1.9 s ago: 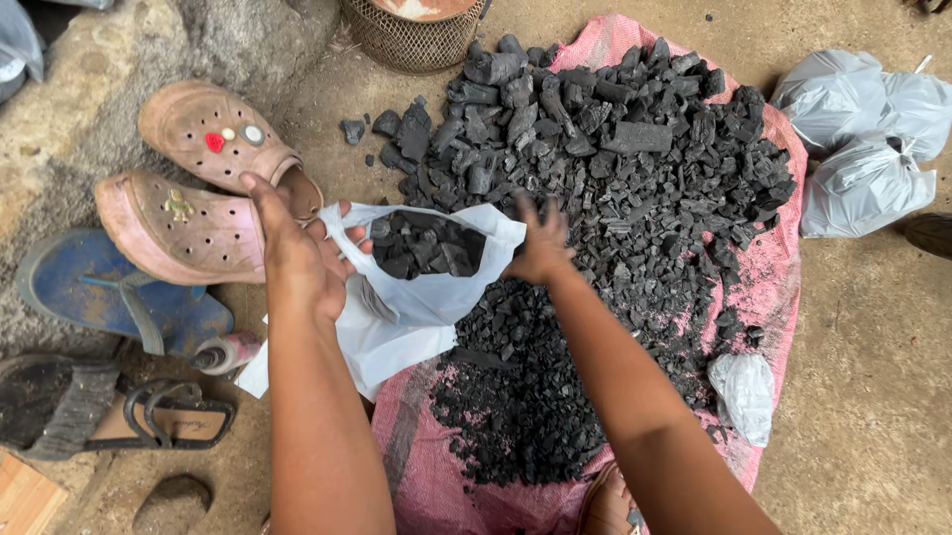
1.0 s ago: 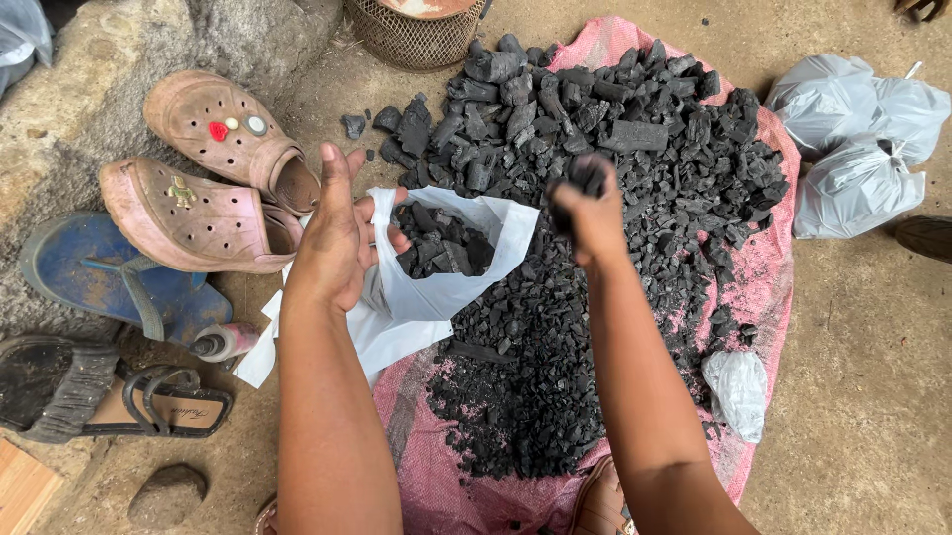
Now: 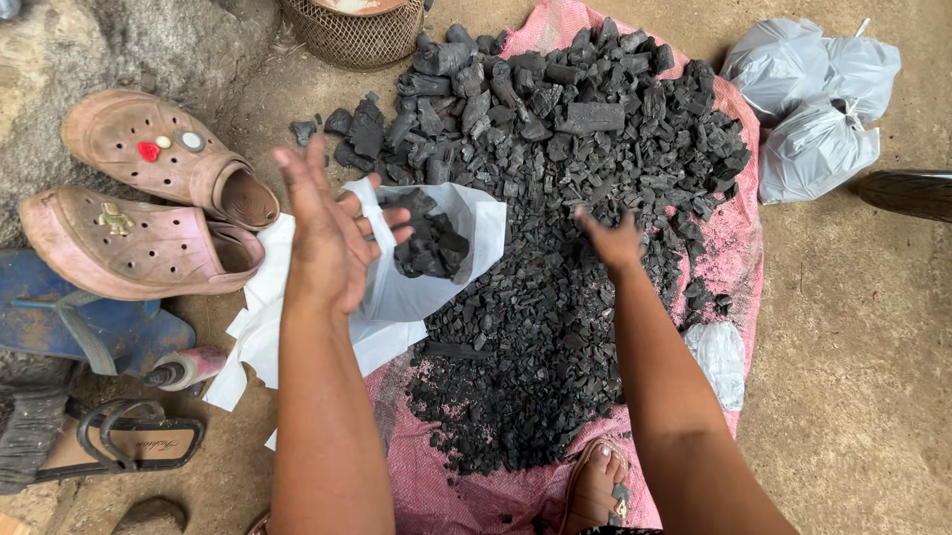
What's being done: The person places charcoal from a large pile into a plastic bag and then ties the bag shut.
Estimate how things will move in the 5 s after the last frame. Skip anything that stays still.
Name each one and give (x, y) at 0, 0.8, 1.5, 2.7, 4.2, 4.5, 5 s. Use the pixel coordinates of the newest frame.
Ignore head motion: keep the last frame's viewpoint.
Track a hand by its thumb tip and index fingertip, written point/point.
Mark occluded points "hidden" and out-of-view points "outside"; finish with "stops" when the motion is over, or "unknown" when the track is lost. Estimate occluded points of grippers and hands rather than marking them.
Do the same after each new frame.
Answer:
translucent plastic bag of charcoal: (428, 253) (418, 244) (417, 254) (395, 249) (434, 242) (432, 250) (427, 260)
handful of charcoal: hidden hidden hidden hidden (563, 174) (508, 166) (457, 191)
left hand: (274, 157)/(315, 142) (260, 162)/(299, 147) (255, 164)/(325, 145) (178, 181)/(240, 165) (293, 157)/(337, 132) (292, 175)/(344, 151) (282, 179)/(331, 157)
right hand: (574, 215)/(627, 205) (455, 299)/(474, 242) (483, 160)/(496, 118) (440, 326)/(474, 252) (547, 210)/(547, 165) (481, 205)/(485, 152) (436, 220)/(446, 181)

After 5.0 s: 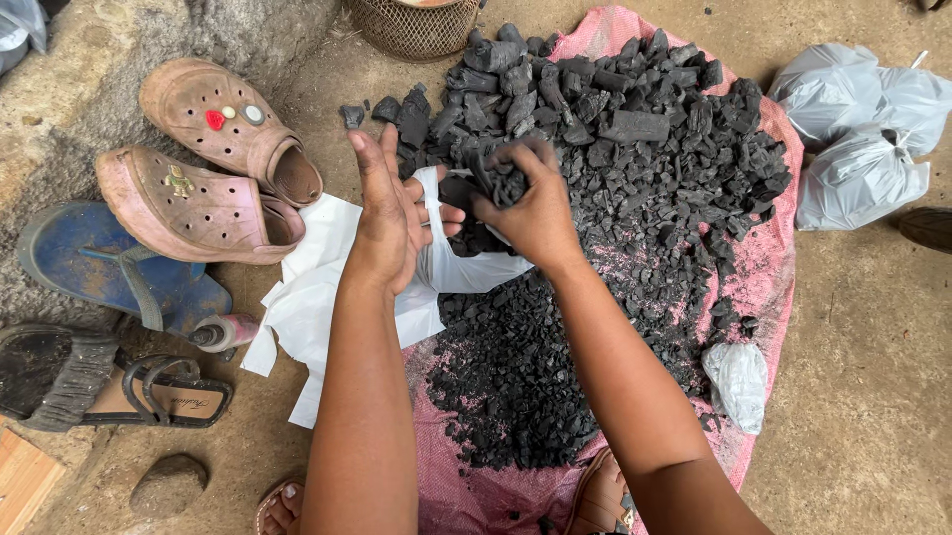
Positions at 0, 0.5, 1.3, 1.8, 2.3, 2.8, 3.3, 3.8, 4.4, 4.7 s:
translucent plastic bag of charcoal: (470, 242) (469, 241) (484, 229) (429, 237) (497, 236) (468, 210) (442, 245) (447, 241) (505, 258) (567, 270)
handful of charcoal: (503, 178) (465, 208) hidden hidden hidden hidden hidden hidden hidden hidden
handful of charcoal: hidden hidden hidden hidden hidden (620, 191) (466, 168) hidden hidden hidden
left hand: (348, 147)/(385, 134) (345, 139)/(381, 130) (413, 143)/(402, 137) (276, 133)/(295, 135) (415, 105)/(434, 104) (374, 107)/(402, 112) (348, 120)/(366, 130) (412, 166)/(390, 168) (555, 165)/(556, 157) (581, 242)/(604, 213)
right hand: (479, 205)/(494, 168) (457, 243)/(467, 185) (565, 197)/(566, 171) (528, 286)/(574, 204) (478, 259)/(475, 228) (597, 196)/(609, 177) (430, 182)/(446, 147) (517, 205)/(470, 188) (577, 220)/(576, 203) (589, 239)/(583, 202)

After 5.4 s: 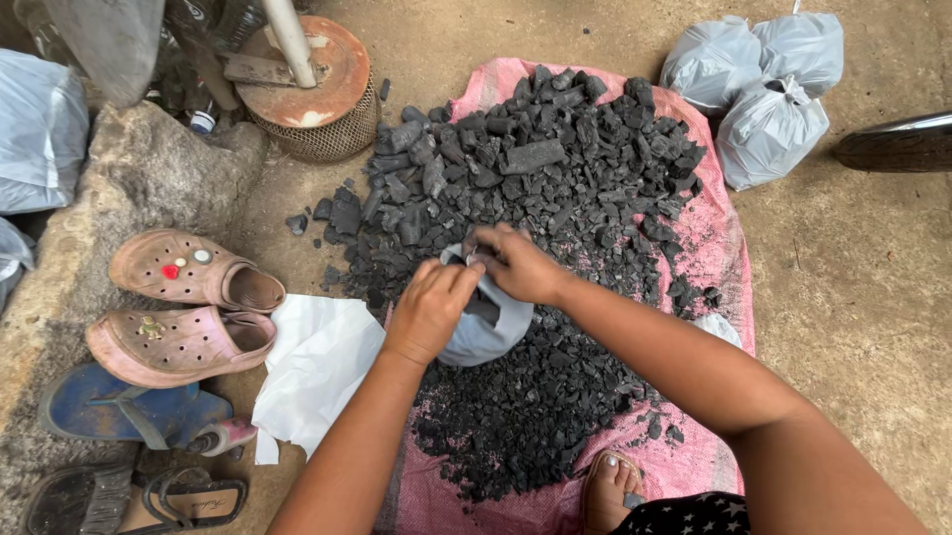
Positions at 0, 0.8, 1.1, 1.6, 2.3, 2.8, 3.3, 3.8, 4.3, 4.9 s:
translucent plastic bag of charcoal: (483, 312) (449, 315) (449, 310) (442, 307) (448, 311) (452, 301) (467, 316) (477, 322) stops
left hand: (459, 288)/(475, 267) (442, 295)/(442, 304) (444, 285)/(442, 277) (398, 285)/(397, 275) (437, 283)/(434, 277) (426, 289)/(424, 289) (474, 289)/(468, 288) (466, 298)/(464, 285) (457, 286)/(455, 277) (455, 299)/(453, 293)
right hand: (483, 264)/(471, 252) (462, 304)/(456, 274) (456, 302)/(459, 292) (467, 304)/(462, 295) (462, 292)/(458, 282) (483, 297)/(473, 285) (484, 288)/(473, 276) (471, 285)/(467, 279) (463, 275)/(460, 275) (465, 286)/(466, 257)

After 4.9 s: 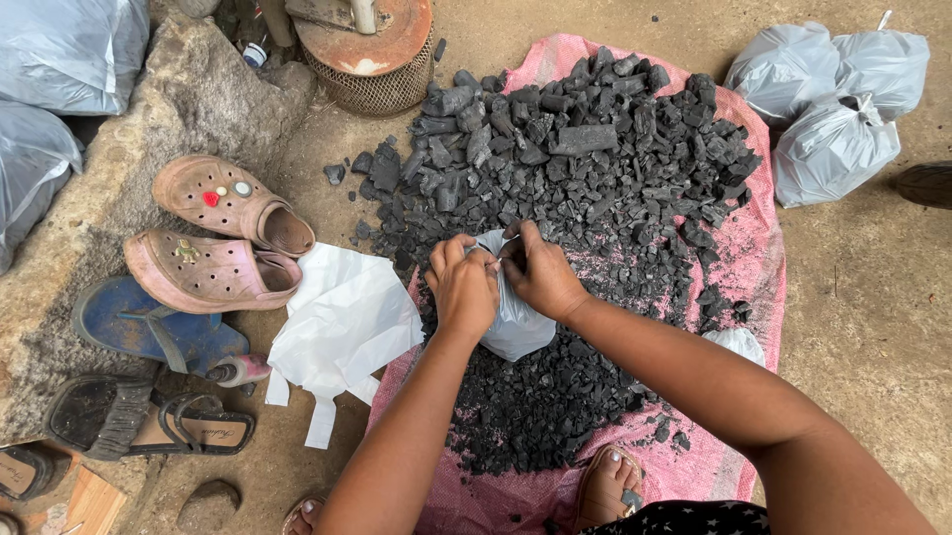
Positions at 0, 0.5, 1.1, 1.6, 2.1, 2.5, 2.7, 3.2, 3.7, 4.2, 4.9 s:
translucent plastic bag of charcoal: (509, 300) (508, 300) (507, 295) (495, 237) (319, 163) (108, 185) outside outside outside outside outside
empty white plastic bag: (344, 322) (344, 322) (344, 322) (344, 322) (344, 322) (344, 322) (344, 322) (344, 322) (344, 322) (344, 322) (326, 346)
left hand: (493, 273)/(492, 266) (497, 269)/(497, 265) (475, 274)/(429, 272) (522, 315)/(420, 237) (146, 269)/(90, 166) outside outside outside outside outside (358, 401)/(354, 379)
right hand: (507, 261)/(512, 232) (509, 268)/(507, 256) (556, 246)/(565, 253) (535, 229)/(524, 229) (369, 223)/(349, 141) (49, 211)/(123, 173) outside outside outside (156, 316)/(147, 303) (376, 308)/(378, 288)

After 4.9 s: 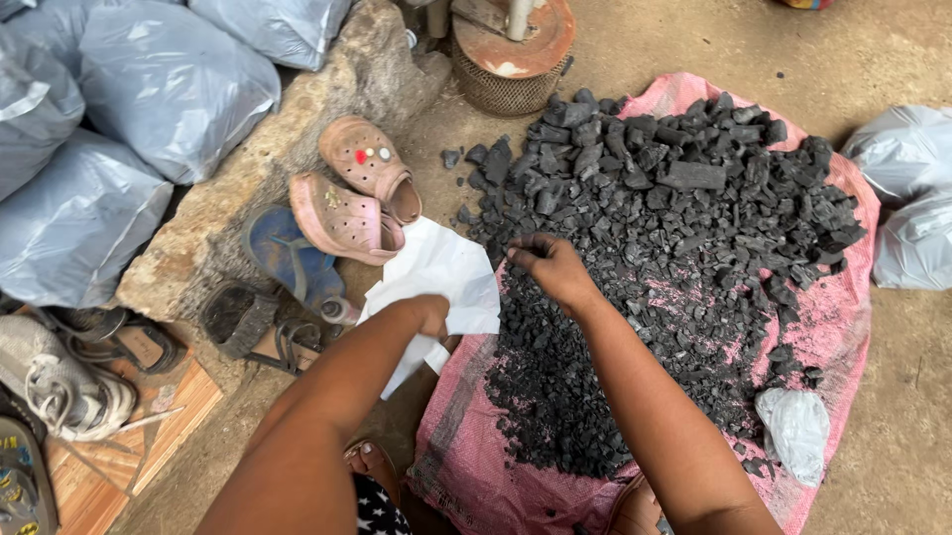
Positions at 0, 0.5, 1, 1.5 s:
empty white plastic bag: (439, 285) (615, 174) (652, 244) (663, 261)
left hand: (446, 341)/(444, 323) (580, 126)/(569, 108) (587, 220)/(592, 246) (635, 236)/(634, 244)
right hand: (509, 260)/(510, 244) (656, 179)/(659, 174) (694, 241)/(698, 245) (686, 230)/(712, 215)

